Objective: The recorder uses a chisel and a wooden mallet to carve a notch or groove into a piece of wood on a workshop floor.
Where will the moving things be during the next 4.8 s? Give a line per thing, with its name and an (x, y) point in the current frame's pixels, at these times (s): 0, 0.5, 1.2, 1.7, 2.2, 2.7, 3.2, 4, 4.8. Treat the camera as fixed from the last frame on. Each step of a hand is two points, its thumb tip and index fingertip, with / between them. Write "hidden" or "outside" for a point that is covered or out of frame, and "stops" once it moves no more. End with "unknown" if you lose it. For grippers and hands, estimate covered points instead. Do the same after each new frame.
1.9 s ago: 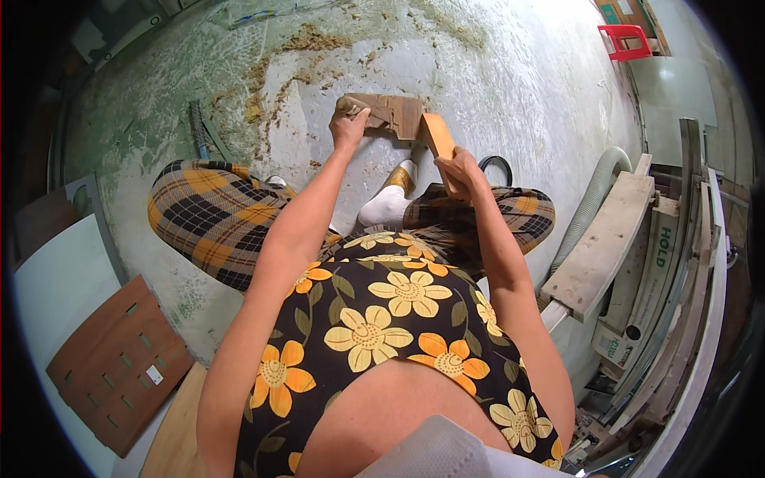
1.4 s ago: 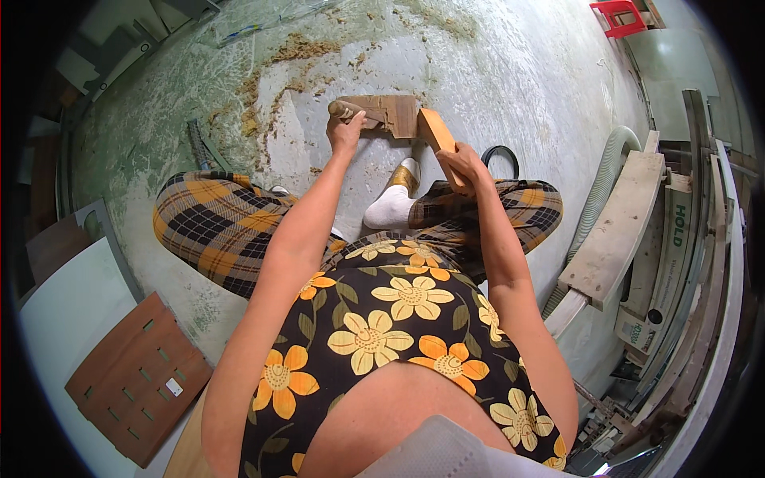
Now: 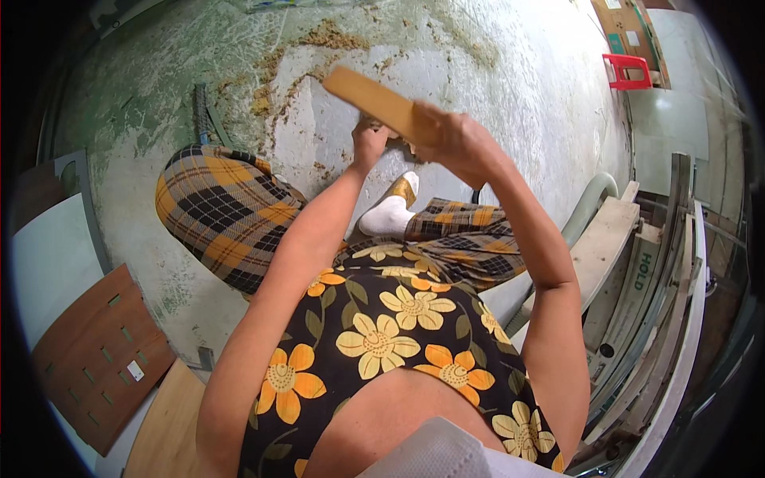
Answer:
long light wooden beam mallet: (397, 112) (466, 163) (441, 168) (446, 166) (380, 95) (379, 110) (459, 130) (447, 137) (403, 92)
wood-handled chisel: (377, 127) (379, 120) (357, 119) (355, 121) (360, 118) (365, 124) (364, 119) (368, 117) (373, 114)
left hand: (388, 121)/(377, 113) (388, 125)/(379, 121) (367, 121)/(364, 122) (365, 122)/(361, 122) (373, 122)/(363, 117) (375, 121)/(365, 117) (377, 124)/(369, 123) (379, 118)/(375, 119) (388, 118)/(375, 113)
right hand: (423, 153)/(419, 101) (455, 168)/(469, 165) (435, 174)/(446, 172) (440, 175)/(451, 169) (409, 142)/(405, 86) (406, 149)/(398, 97) (454, 145)/(464, 129) (446, 157)/(460, 131) (417, 131)/(418, 82)

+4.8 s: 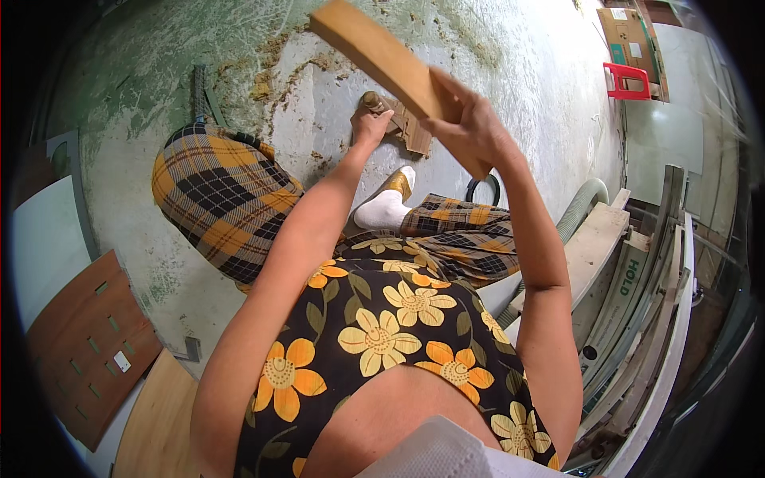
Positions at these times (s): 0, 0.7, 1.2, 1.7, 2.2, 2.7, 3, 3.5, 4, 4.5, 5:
long light wooden beam mallet: (414, 86) (430, 108) (417, 112) (418, 126) (475, 163) (442, 156) (440, 151) (441, 88) (421, 81) (410, 76) (409, 96)
wood-handled chisel: (375, 106) (380, 109) (378, 111) (384, 113) (389, 115) (368, 99) (359, 97) (366, 98) stops
notched dark wood block: (400, 123) (400, 123) (400, 123) (400, 123) (416, 131) (389, 119) stops
left hand: (390, 111)/(377, 105) (396, 116)/(382, 105) (396, 114)/(384, 104) (397, 117)/(386, 111) (404, 121)/(392, 114) (377, 101)/(369, 101) (371, 98)/(362, 100) (383, 101)/(369, 95) stops
right hand: (425, 127)/(428, 78) (443, 145)/(452, 98) (435, 148)/(439, 99) (434, 156)/(438, 112) (466, 160)/(472, 168) (432, 160)/(444, 164) (431, 156)/(443, 158) (435, 120)/(457, 76) (426, 122)/(438, 72) (420, 122)/(429, 66) (422, 135)/(428, 89)

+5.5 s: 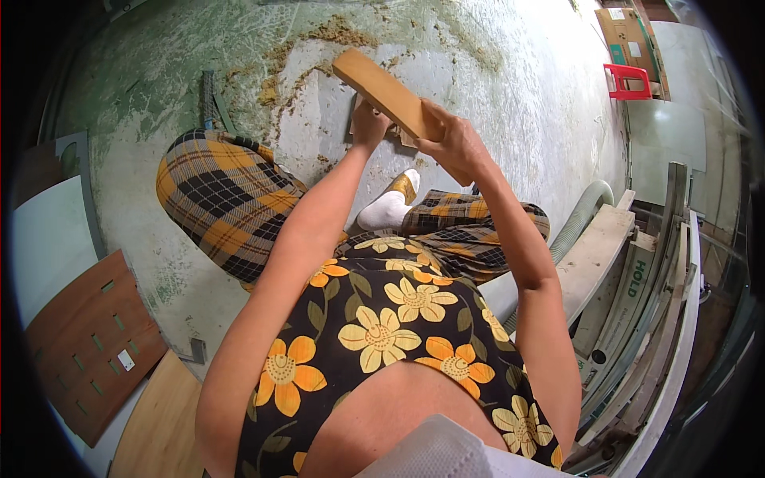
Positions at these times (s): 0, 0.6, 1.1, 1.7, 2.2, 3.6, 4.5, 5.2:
long light wooden beam mallet: (406, 112) (414, 96) (409, 107) (453, 158) (409, 137) (458, 113) (460, 126) (417, 158)
wood-handled chisel: (375, 111) (375, 105) (381, 111) (384, 108) (338, 83) (373, 132) (377, 125) (374, 117)
notched dark wood block: (393, 127) (393, 127) (393, 127) (401, 121) (361, 101) (334, 105) stops
left hand: (391, 102)/(380, 93) (390, 108)/(379, 99) (397, 107)/(386, 97) (403, 110)/(390, 104) (354, 83)/(337, 80) (373, 141)/(383, 125) (381, 132)/(390, 117) (381, 122)/(390, 111)
right hand: (421, 140)/(425, 96) (425, 137)/(435, 93) (427, 148)/(433, 101) (447, 156)/(450, 166) (405, 138)/(408, 145) (441, 134)/(450, 116) (441, 149)/(450, 132) (410, 173)/(423, 158)

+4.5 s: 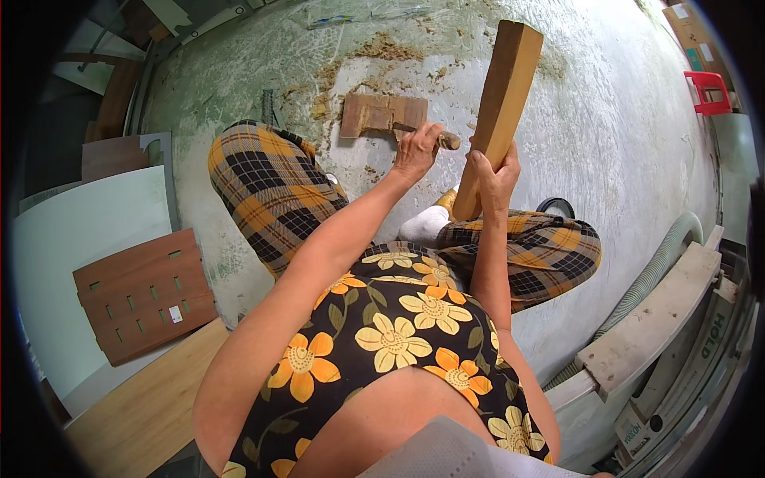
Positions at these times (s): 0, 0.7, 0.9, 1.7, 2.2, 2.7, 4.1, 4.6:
long light wooden beam mallet: (495, 128) (460, 166) (477, 164) (485, 158) (455, 165) (470, 166) (441, 173) (464, 162)
wood-handled chisel: (429, 136) (425, 128) (427, 131) (429, 127) (422, 127) (420, 125) (400, 124) (400, 121)
left hand: (433, 143)/(441, 128) (433, 133)/(440, 122) (432, 134)/(440, 124) (436, 132)/(441, 119) (432, 133)/(437, 121) (428, 129)/(432, 118) (410, 123)/(417, 116) (403, 121)/(410, 114)
right hand: (475, 151)/(487, 135) (452, 179)/(469, 166) (458, 177)/(469, 166) (460, 177)/(479, 163) (444, 182)/(461, 166) (449, 180)/(462, 169) (437, 178)/(446, 174) (448, 172)/(456, 167)

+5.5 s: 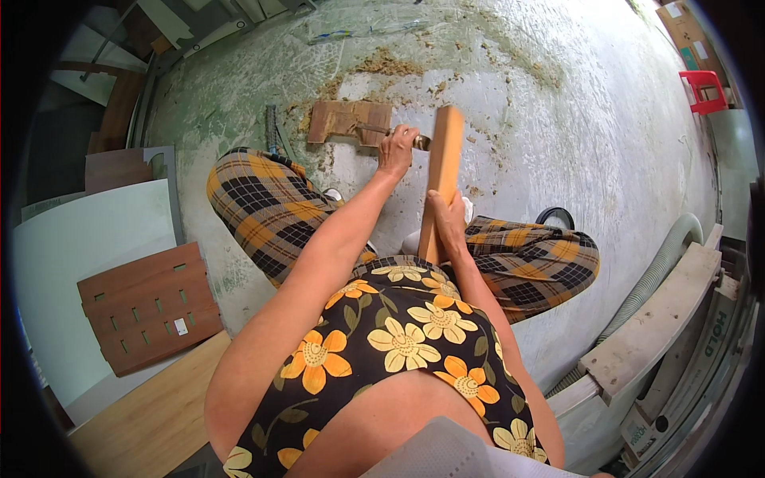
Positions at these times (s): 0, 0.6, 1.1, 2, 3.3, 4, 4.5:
long light wooden beam mallet: (441, 182) (433, 186) (437, 180) (428, 179) (446, 165) (450, 155) (433, 170)
wood-handled chisel: (400, 139) (394, 134) (396, 126) (386, 122) (390, 116) (393, 115) (387, 121)
left hand: (406, 138)/(417, 129) (400, 131)/(409, 123) (400, 129)/(409, 120) (392, 128)/(399, 119) (390, 120)/(401, 107) (397, 119)/(405, 107) (389, 121)/(399, 111)
right hand: (434, 191)/(442, 184) (428, 192)/(433, 189) (428, 191)/(436, 185) (421, 191)/(429, 183) (439, 178)/(443, 171) (433, 166)/(441, 161) (424, 178)/(432, 172)

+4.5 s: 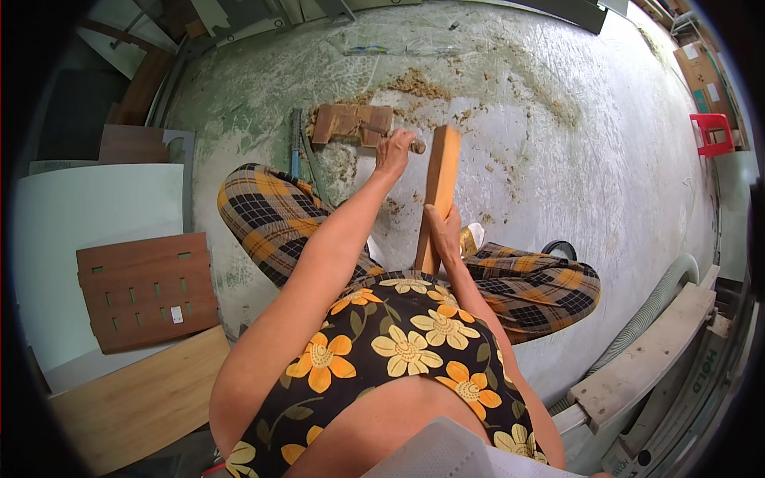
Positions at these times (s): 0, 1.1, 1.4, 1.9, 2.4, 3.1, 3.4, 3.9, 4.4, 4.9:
long light wooden beam mallet: (439, 197) (450, 178) (453, 178) (456, 173) (448, 147) (328, 107) (334, 100) (351, 73) (429, 107) (456, 162)
wood-handled chisel: (399, 141) (332, 111) (332, 109) (343, 120) (348, 122) (344, 130) (355, 126) (353, 123) (374, 124) (372, 144)
notched dark wood block: (353, 123) (371, 116) (385, 114) (381, 120) (381, 120) (381, 120) (381, 120) (381, 120) (394, 119) (396, 122)
left hand: (402, 141)/(412, 133) (339, 111)/(327, 101) (345, 108)/(329, 102) (345, 109)/(350, 127) (349, 112)/(352, 121) (349, 116)/(346, 114) (358, 113)/(356, 112) (361, 113)/(358, 117) (380, 119)/(381, 125) (351, 144)/(359, 149)
right hand: (429, 205)/(438, 198) (443, 186)/(444, 185) (445, 185)/(446, 185) (448, 181)/(449, 182) (442, 161)/(445, 160) (344, 121)/(334, 95) (348, 117)/(335, 95) (358, 95)/(352, 63) (434, 130)/(441, 102) (450, 173)/(460, 166)

